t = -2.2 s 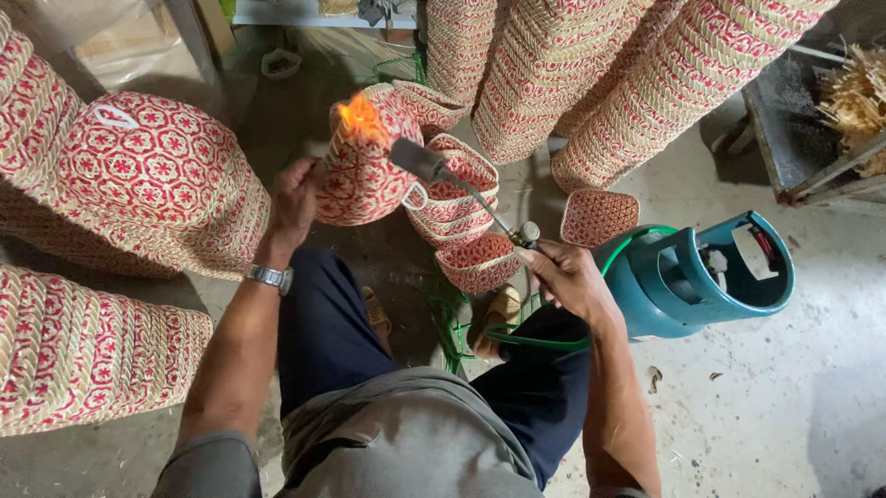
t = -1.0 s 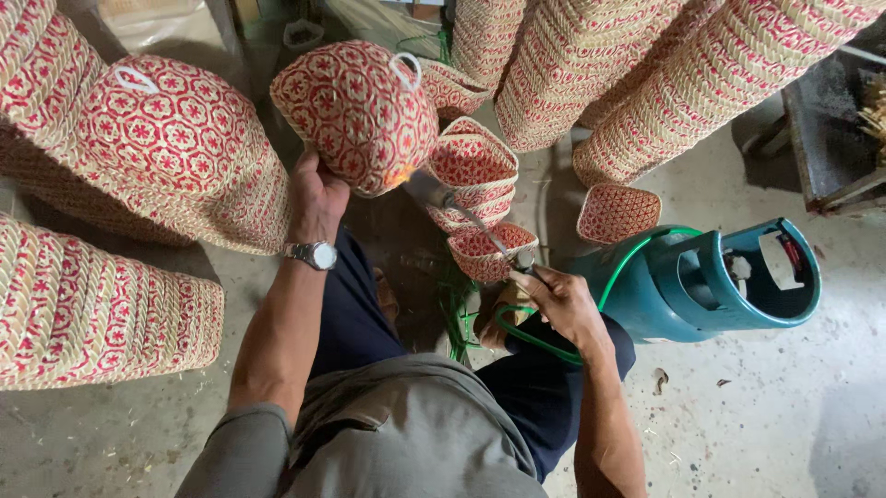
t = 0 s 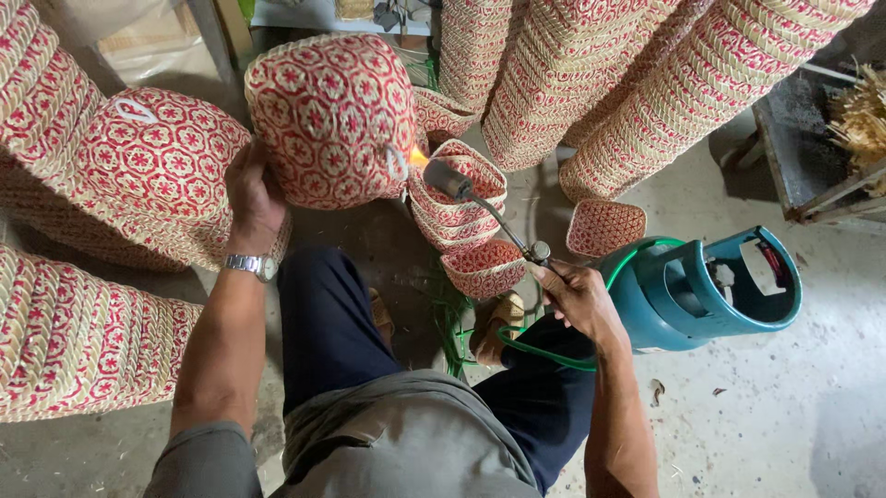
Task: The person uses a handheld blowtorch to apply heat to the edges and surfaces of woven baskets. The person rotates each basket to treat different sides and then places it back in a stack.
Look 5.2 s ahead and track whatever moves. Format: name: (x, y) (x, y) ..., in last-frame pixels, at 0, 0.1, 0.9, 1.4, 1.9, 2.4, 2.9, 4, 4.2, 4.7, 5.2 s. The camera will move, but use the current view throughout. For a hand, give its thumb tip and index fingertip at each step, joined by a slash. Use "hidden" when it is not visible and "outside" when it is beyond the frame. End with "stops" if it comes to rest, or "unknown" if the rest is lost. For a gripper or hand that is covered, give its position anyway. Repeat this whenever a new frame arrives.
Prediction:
left hand: (256, 141)/(271, 134) (263, 144)/(274, 138) (252, 160)/(269, 136) (294, 156)/(299, 138) (324, 161)/(332, 175) (296, 159)/(307, 144) (195, 163)/(214, 145) (90, 191)/(82, 201) (143, 157)/(77, 159) (114, 123)/(79, 94) (190, 124)/(81, 82)
right hand: (536, 269)/(537, 285) (534, 263)/(542, 290) (539, 267)/(542, 291) (510, 291)/(516, 311) (561, 234)/(561, 259) (536, 270)/(550, 294) (537, 269)/(542, 301) (520, 278)/(522, 306) (519, 279)/(520, 305) (515, 284)/(512, 300) (512, 286)/(510, 304)

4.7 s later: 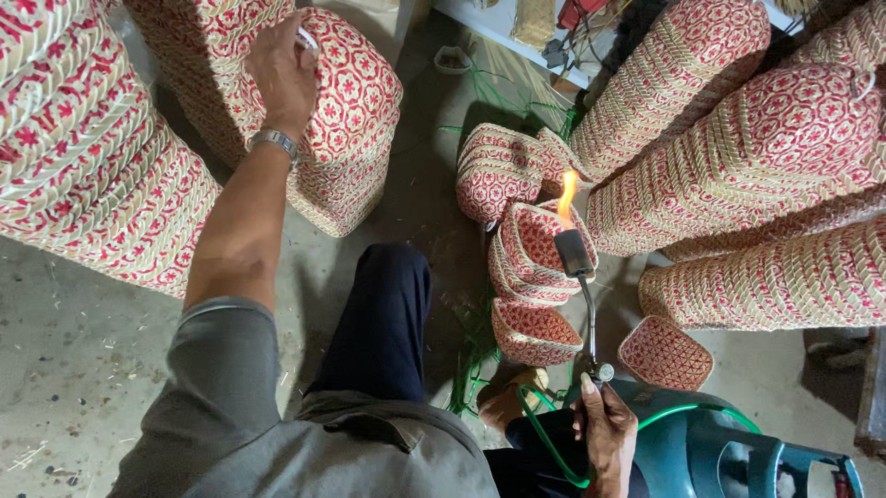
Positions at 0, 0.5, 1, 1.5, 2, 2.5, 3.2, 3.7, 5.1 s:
left hand: (310, 50)/(298, 13) (366, 77)/(303, 2) (347, 68)/(295, 12) (526, 255)/(515, 258) (523, 256)/(516, 262) (502, 295)/(504, 294) (518, 233)/(512, 209) (513, 241)/(502, 214) (487, 248)/(488, 226)
right hand: (587, 382)/(574, 393) (583, 381)/(570, 397) (620, 384)/(602, 402) (641, 363)/(629, 374) (635, 355)/(625, 368) (639, 365)/(626, 370) (585, 408)/(597, 395) (618, 408)/(635, 396) (645, 406)/(639, 400)

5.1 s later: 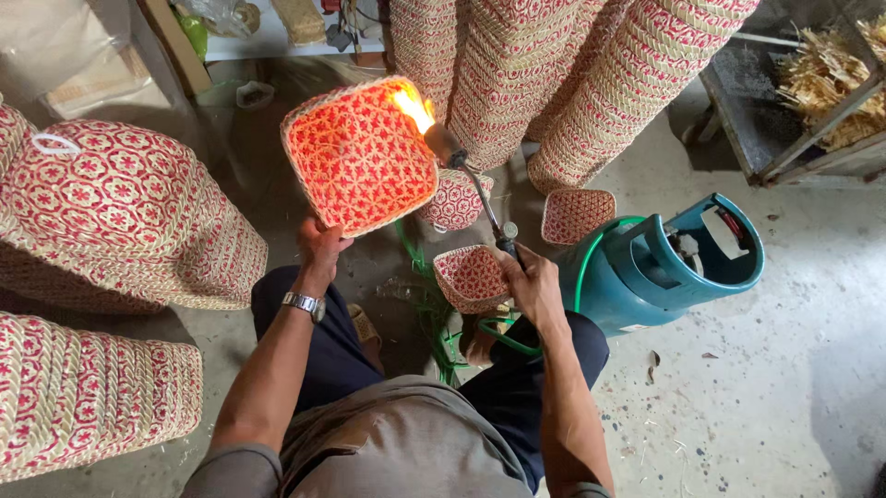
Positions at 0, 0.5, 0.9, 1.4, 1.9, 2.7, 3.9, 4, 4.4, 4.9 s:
left hand: (341, 225)/(334, 208) (353, 236)/(351, 220) (346, 231)/(345, 217) (336, 232)/(336, 222) (339, 230)/(339, 212) (334, 235)/(336, 217) (396, 260)/(386, 243) (408, 268)/(396, 249) (427, 298)/(427, 275) (378, 268)/(386, 250)
right hand: (497, 253)/(502, 253) (494, 248)/(498, 237) (494, 248)/(497, 240) (503, 251)/(509, 259) (493, 253)/(497, 261) (474, 266)/(479, 276) (477, 254)/(482, 267) (482, 245)/(488, 264) (503, 226)/(509, 241) (496, 238)/(512, 248)

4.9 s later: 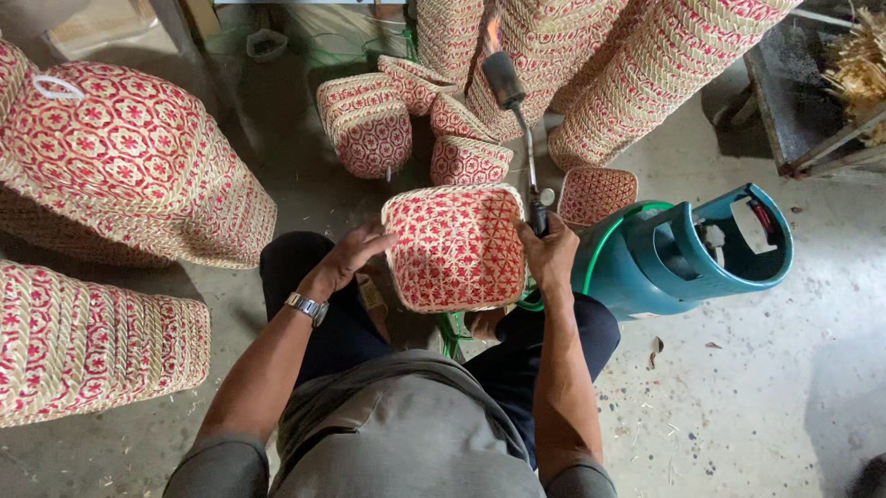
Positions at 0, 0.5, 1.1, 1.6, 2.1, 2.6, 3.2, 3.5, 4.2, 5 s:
left hand: (390, 239)/(399, 221) (386, 242)/(397, 239) (349, 205)/(344, 186) (385, 191)/(386, 180) (372, 207)/(357, 187) (353, 210)/(345, 180) (353, 203)/(350, 186) (377, 209)/(369, 188) (356, 197)/(346, 175) (352, 187)/(342, 169)
right hand: (516, 217)/(531, 229) (528, 226)/(531, 232) (492, 253)/(499, 245) (571, 245)/(559, 265) (451, 253)/(465, 232) (496, 238)/(508, 232) (497, 243)/(507, 235) (456, 237)/(469, 233) (499, 228)/(510, 221) (510, 249)/(518, 239)

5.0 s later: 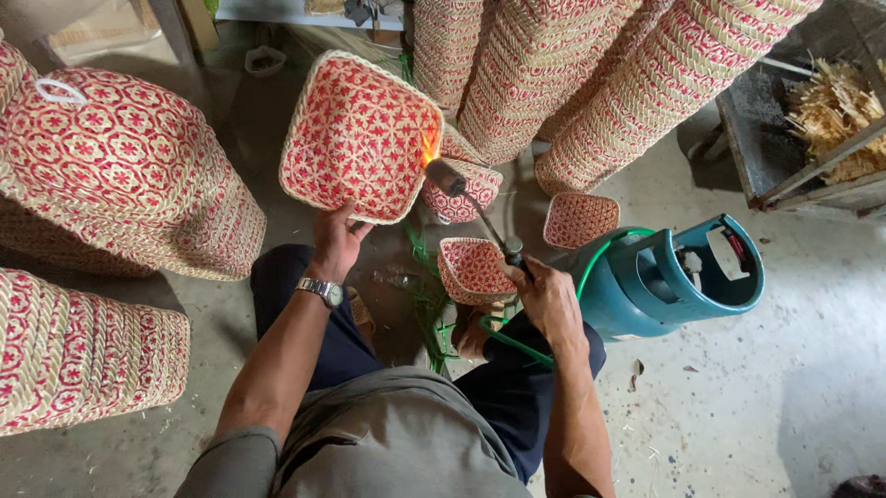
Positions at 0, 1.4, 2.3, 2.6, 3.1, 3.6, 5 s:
left hand: (352, 200)/(342, 182) (370, 209)/(355, 193) (382, 216)/(384, 203) (394, 229)/(399, 218) (398, 240)/(393, 225) (382, 234)/(360, 218) (385, 281)/(393, 291)
right hand: (508, 265)/(516, 255) (486, 273)/(496, 263) (473, 270)/(477, 287) (469, 268)/(477, 292) (473, 261)/(483, 247) (477, 272)/(485, 270) (489, 289)/(507, 299)

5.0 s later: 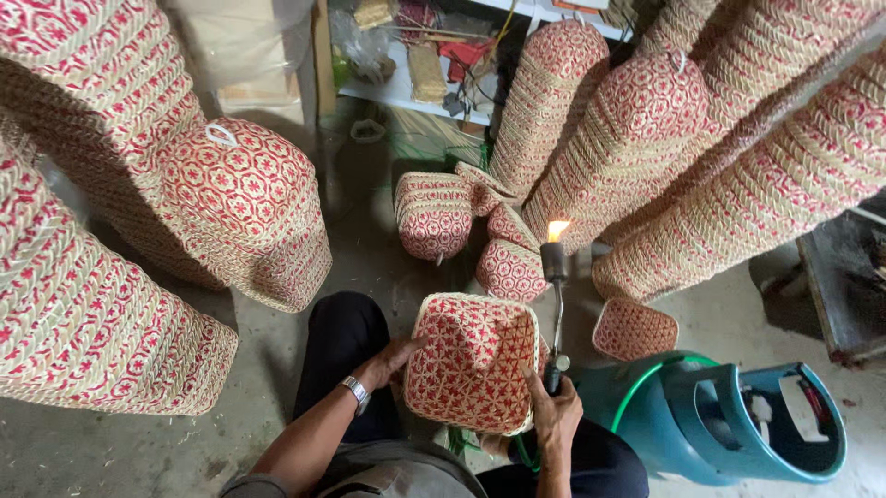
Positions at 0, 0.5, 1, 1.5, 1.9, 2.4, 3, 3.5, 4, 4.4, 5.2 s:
left hand: (428, 337)/(432, 348) (434, 335)/(420, 312) (465, 434)/(470, 398) (418, 232)/(417, 237) (388, 187)/(387, 188) (380, 181)/(380, 188) (351, 175)/(351, 174) (349, 184)/(350, 176) (343, 189)/(349, 166) (347, 189)/(374, 171) (334, 180)/(356, 169)
right hand: (529, 370)/(544, 384) (524, 376)/(537, 381) (536, 375)/(537, 389) (584, 373)/(575, 394) (554, 373)/(553, 395) (565, 350)/(565, 355) (565, 366)/(569, 376) (573, 360)/(577, 384) (562, 361)/(565, 382) (537, 365)/(541, 378) (551, 369)/(552, 384)

